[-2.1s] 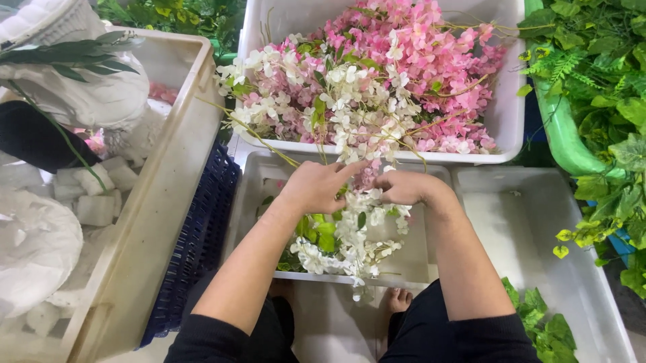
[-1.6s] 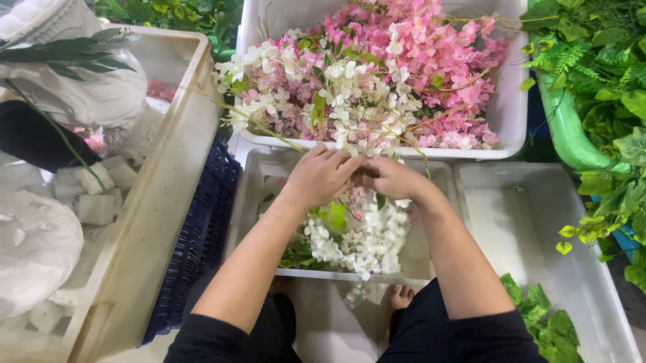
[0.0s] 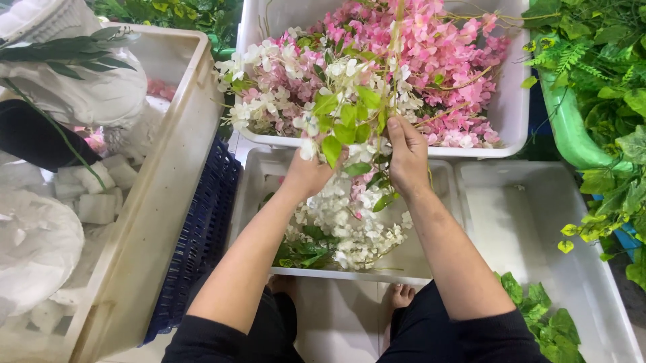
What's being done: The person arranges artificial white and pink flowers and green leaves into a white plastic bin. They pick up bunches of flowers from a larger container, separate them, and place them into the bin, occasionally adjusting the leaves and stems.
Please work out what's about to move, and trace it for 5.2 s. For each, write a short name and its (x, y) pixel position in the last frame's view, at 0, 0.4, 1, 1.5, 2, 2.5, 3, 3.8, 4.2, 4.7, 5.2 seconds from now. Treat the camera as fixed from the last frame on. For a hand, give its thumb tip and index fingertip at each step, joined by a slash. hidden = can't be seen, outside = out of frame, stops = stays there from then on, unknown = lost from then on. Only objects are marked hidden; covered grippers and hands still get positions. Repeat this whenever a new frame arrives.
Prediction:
white wisteria stem with light green leaves: (348, 156) (353, 150) (349, 180) (346, 175) (348, 181) (350, 191) (351, 186) (339, 181) (349, 186) (347, 185) (338, 180)
left hand: (344, 155)/(344, 147) (308, 145)/(317, 111) (346, 152)/(336, 140) (355, 161)/(347, 149) (333, 142)/(336, 141) (339, 135)/(344, 137) (319, 130)/(324, 138) (329, 142)/(332, 139) (337, 152)/(343, 148) (343, 156)/(346, 145) (326, 136)/(329, 135)
right hand: (395, 120)/(380, 126) (408, 115)/(391, 120) (363, 150)/(354, 157) (359, 158)/(351, 155) (384, 136)/(378, 132) (359, 158)/(360, 167) (418, 132)/(410, 122) (371, 171)/(369, 154) (365, 147)/(354, 144) (369, 146)/(361, 146) (348, 175)/(354, 167)

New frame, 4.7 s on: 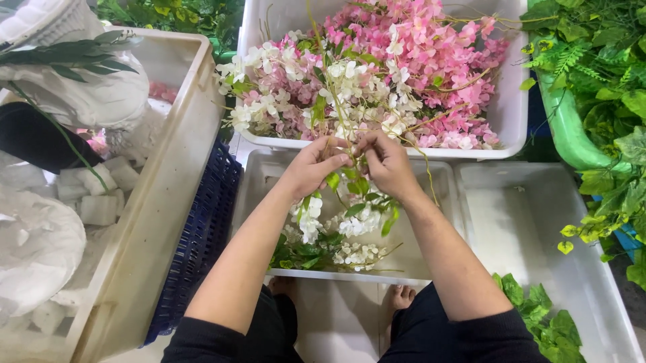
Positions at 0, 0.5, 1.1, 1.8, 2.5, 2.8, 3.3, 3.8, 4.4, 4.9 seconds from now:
white wisteria stem with light green leaves: (346, 187) (337, 181) (339, 182) (345, 188) (364, 205) (363, 209) (361, 204) (361, 204) (358, 204) (347, 202)
left hand: (342, 157)/(345, 147) (325, 138)/(329, 137) (334, 141)/(335, 138) (342, 156)/(344, 150) (350, 165)/(355, 165) (350, 167)/(355, 167) (347, 168)/(357, 169) (344, 163)/(351, 163) (385, 199)/(375, 155) (354, 194)/(364, 172)
right hand: (368, 147)/(360, 148) (347, 176)/(353, 168) (349, 165)/(356, 178) (372, 155)/(383, 158) (410, 164)/(402, 165) (389, 181)/(381, 183) (397, 170)/(390, 168) (396, 169)/(392, 174) (386, 172)/(378, 182) (401, 179)/(395, 154)

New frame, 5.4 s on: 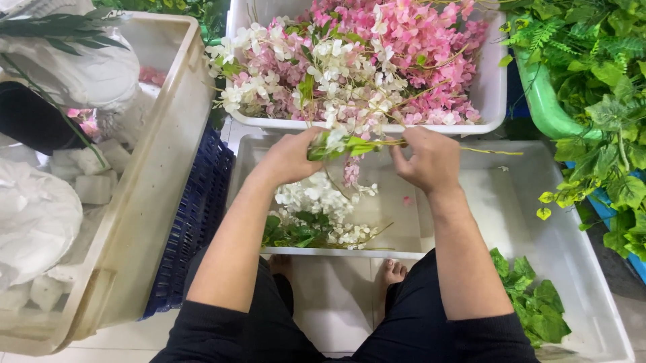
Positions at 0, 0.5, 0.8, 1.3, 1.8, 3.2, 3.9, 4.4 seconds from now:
white wisteria stem with light green leaves: (328, 161) (332, 114) (302, 123) (301, 129) (311, 130) (371, 105) (359, 189) (346, 205)
cream-white wisteria stem: (341, 76) (341, 76) (341, 76) (341, 76) (341, 76) (325, 70) (326, 45) (287, 44)
left hand: (322, 166)/(329, 134) (321, 144)/(313, 127) (302, 115)/(308, 110) (277, 104)/(296, 98) (274, 117)/(286, 109) (319, 161)/(319, 152) (286, 102)/(279, 103) (306, 91)/(294, 84)
right hand: (395, 143)/(407, 145) (420, 121)/(408, 138) (343, 159)/(355, 141) (325, 184)/(333, 160) (358, 162)/(352, 161) (396, 141)/(396, 141) (407, 193)/(410, 205) (378, 199)/(385, 201)

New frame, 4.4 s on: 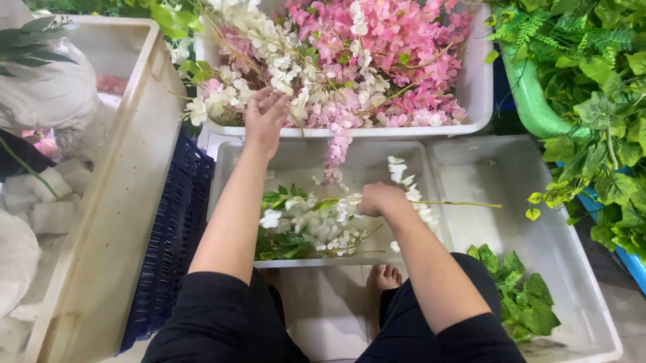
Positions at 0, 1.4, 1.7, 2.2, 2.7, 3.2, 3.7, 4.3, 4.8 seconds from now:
white wisteria stem with light green leaves: (333, 212) (312, 195) (302, 183) (299, 187) (301, 192) (296, 207) stops
green ivy leaf sprig: (284, 245) (284, 245) (284, 245) (284, 245) (285, 233) (303, 197) (322, 193) (318, 180) (328, 186)
cream-white wisteria stem: (257, 50) (265, 114) stops
left hand: (282, 99)/(269, 91) (297, 197)/(299, 193) (287, 183)/(288, 183) (287, 193)/(287, 184) (295, 196)/(291, 184) (301, 190)/(295, 193) (309, 178)/(301, 182) (325, 225)/(324, 219) (322, 227)/(321, 224)
right hand: (365, 206)/(372, 207) (342, 194)/(347, 188) (335, 186)/(337, 181) (326, 196)/(330, 180) (316, 234)/(310, 225) (314, 197)/(316, 196) (339, 195)/(335, 205) (345, 205)/(337, 209) (342, 211)/(337, 216)

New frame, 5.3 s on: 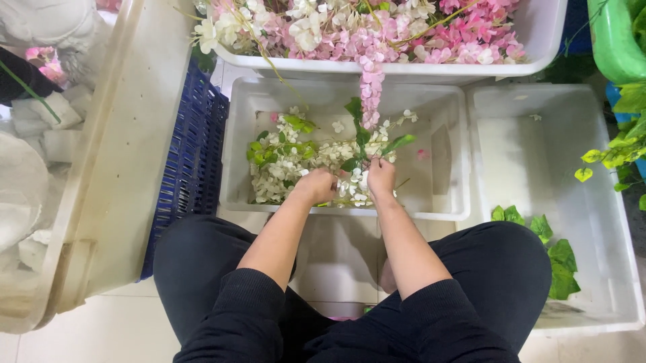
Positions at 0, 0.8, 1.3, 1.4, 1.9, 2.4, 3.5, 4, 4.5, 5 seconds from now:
green ivy leaf sprig: (365, 139) (342, 137) (358, 107) (366, 88) (369, 33) (359, 26) (365, 15) (362, 20) (338, 34) (326, 53)
left hand: (334, 191)/(332, 192) (325, 156)/(320, 162) (349, 101)/(349, 100) (339, 89)/(346, 87) (321, 61)/(350, 60) (339, 86)/(345, 60) (329, 72)/(328, 64) (328, 78)/(330, 56) (319, 59)/(317, 60) (327, 69)/(330, 72)
right hand: (371, 157)/(365, 164) (343, 177)/(340, 168) (368, 160)/(351, 152) (372, 148)/(354, 142) (380, 114)/(365, 108) (369, 98)/(369, 83) (369, 94)/(373, 82) (369, 96)/(372, 83) (366, 111)/(363, 97) (363, 119)/(356, 106)

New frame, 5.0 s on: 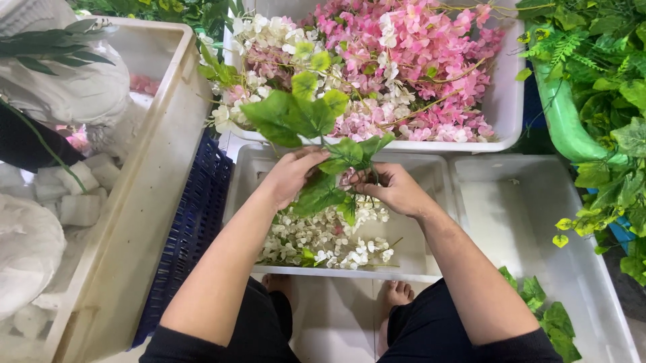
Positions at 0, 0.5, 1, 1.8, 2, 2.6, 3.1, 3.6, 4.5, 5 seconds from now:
green ivy leaf sprig: (328, 143) (332, 137) (337, 144) (344, 130) (345, 127) (340, 133) (339, 136) (338, 138) (335, 137) (334, 132)
left hand: (328, 154)/(331, 153) (320, 150)/(320, 143) (322, 148)/(327, 144) (328, 161)/(331, 158) (328, 151)/(332, 148) (322, 138)/(313, 129) (330, 153)/(325, 146) (334, 154)/(329, 153) (330, 153)/(325, 149) (315, 133)/(316, 141)
right hand: (358, 192)/(352, 181) (360, 188)/(354, 177) (354, 200)/(347, 197) (359, 183)/(354, 176) (362, 179)/(357, 170) (357, 183)/(351, 174) (356, 185)/(349, 177) stops

